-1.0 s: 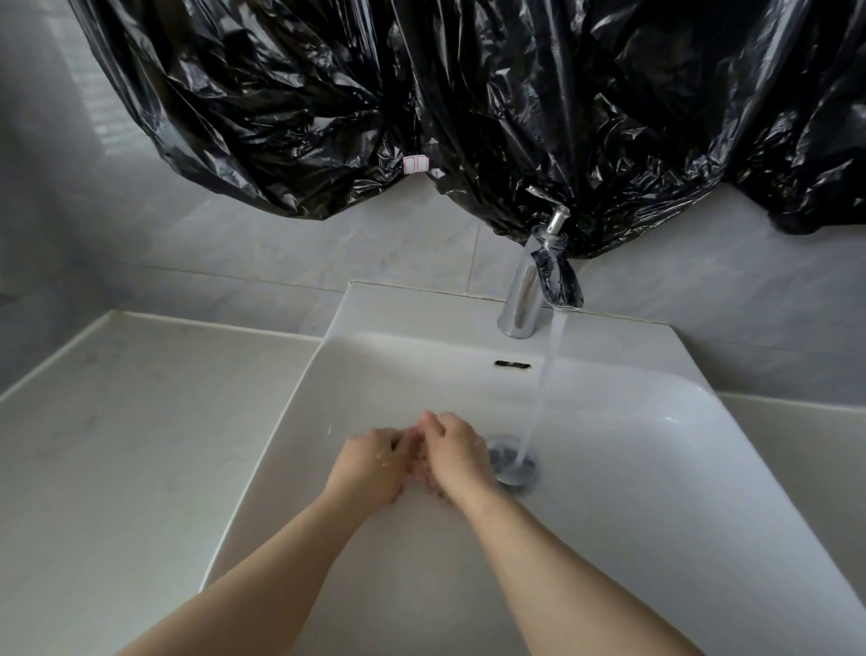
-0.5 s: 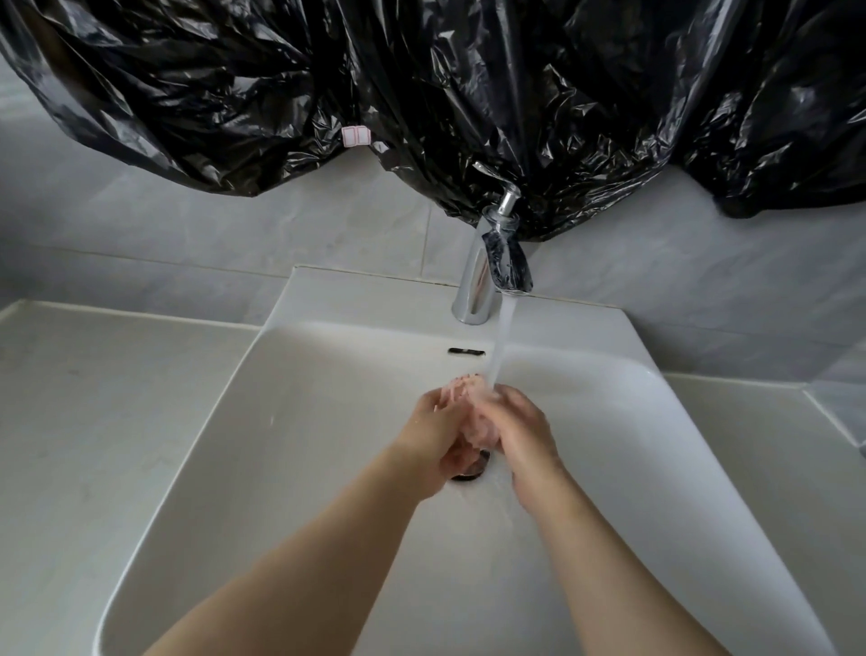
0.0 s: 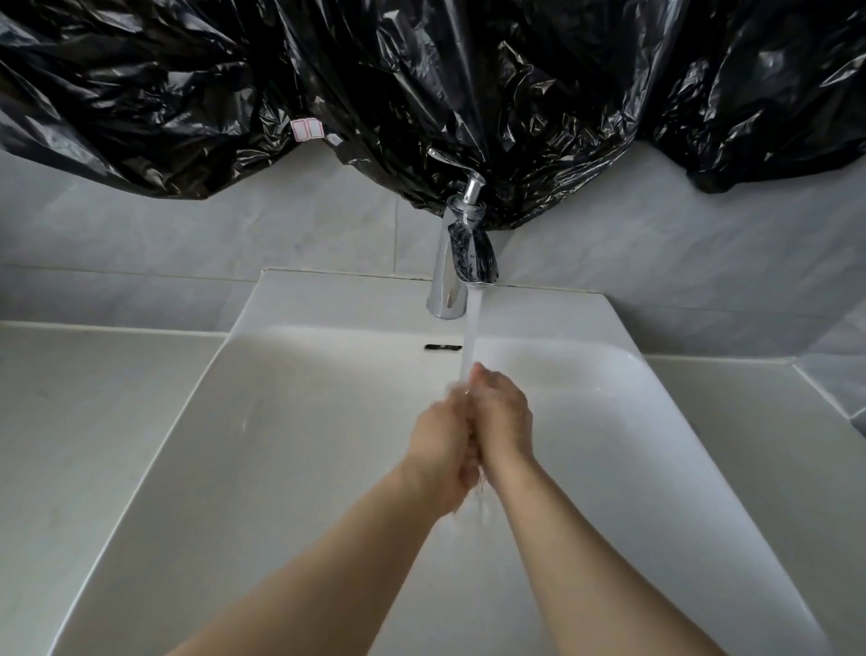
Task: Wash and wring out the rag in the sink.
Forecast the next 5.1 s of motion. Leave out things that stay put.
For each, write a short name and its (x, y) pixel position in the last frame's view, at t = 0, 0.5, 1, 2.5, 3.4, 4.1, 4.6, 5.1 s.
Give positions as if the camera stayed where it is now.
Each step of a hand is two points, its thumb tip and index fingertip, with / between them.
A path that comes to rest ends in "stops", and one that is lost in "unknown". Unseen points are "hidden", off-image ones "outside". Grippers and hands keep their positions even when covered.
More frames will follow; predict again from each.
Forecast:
pink speckled rag: (472, 440) (444, 433) (444, 407) (388, 364) (402, 449) (415, 448) hidden hidden
chrome faucet lever: (456, 165) (456, 165) (456, 165) (436, 195) stops
left hand: (478, 389)/(493, 420) (455, 386)/(450, 404) (461, 443)/(446, 398) (399, 391)/(404, 345) (406, 457)/(409, 441) (409, 467)/(406, 470) (397, 480)/(392, 472) (391, 441)/(402, 445)
right hand: (469, 365)/(454, 392) (448, 399)/(436, 387) (448, 385)/(461, 367) (448, 214)/(417, 175) (421, 460)/(403, 422) (428, 452)/(408, 423) (432, 534)/(426, 500) (436, 470)/(423, 474)

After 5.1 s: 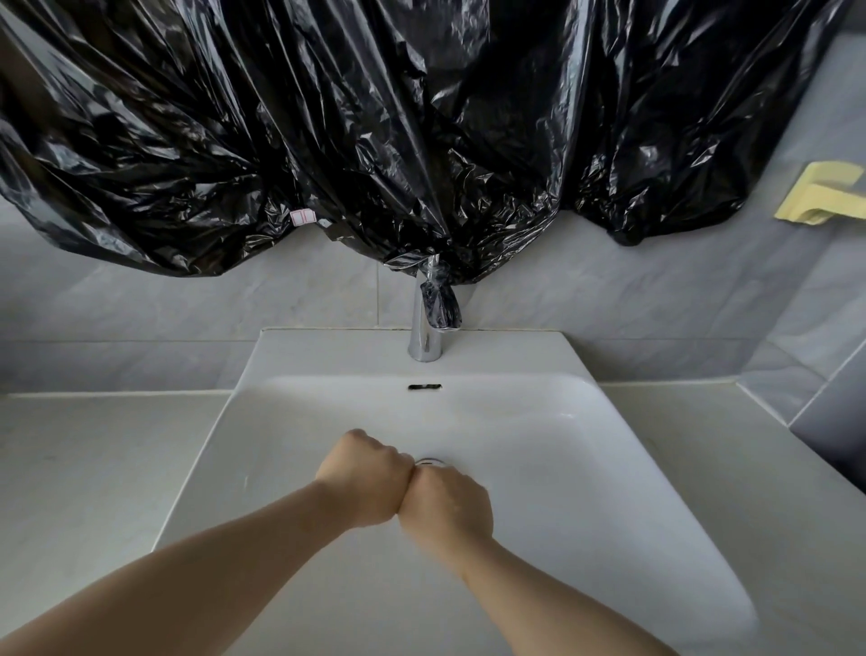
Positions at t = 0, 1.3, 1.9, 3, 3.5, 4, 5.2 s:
pink speckled rag: hidden (439, 433) (551, 446) (578, 457) (567, 466) (559, 456) (535, 367)
left hand: (384, 469)/(393, 473) (427, 409)/(426, 416) (467, 426)/(486, 427) (512, 393)/(513, 381) (470, 399)/(459, 368) (470, 432)/(467, 418) (493, 349)/(499, 342)
right hand: (424, 492)/(412, 496) (461, 421)/(452, 426) (635, 383)/(626, 391) (644, 468)/(650, 450) (611, 438)/(602, 377) (614, 430)/(607, 416) (557, 352)/(569, 341)

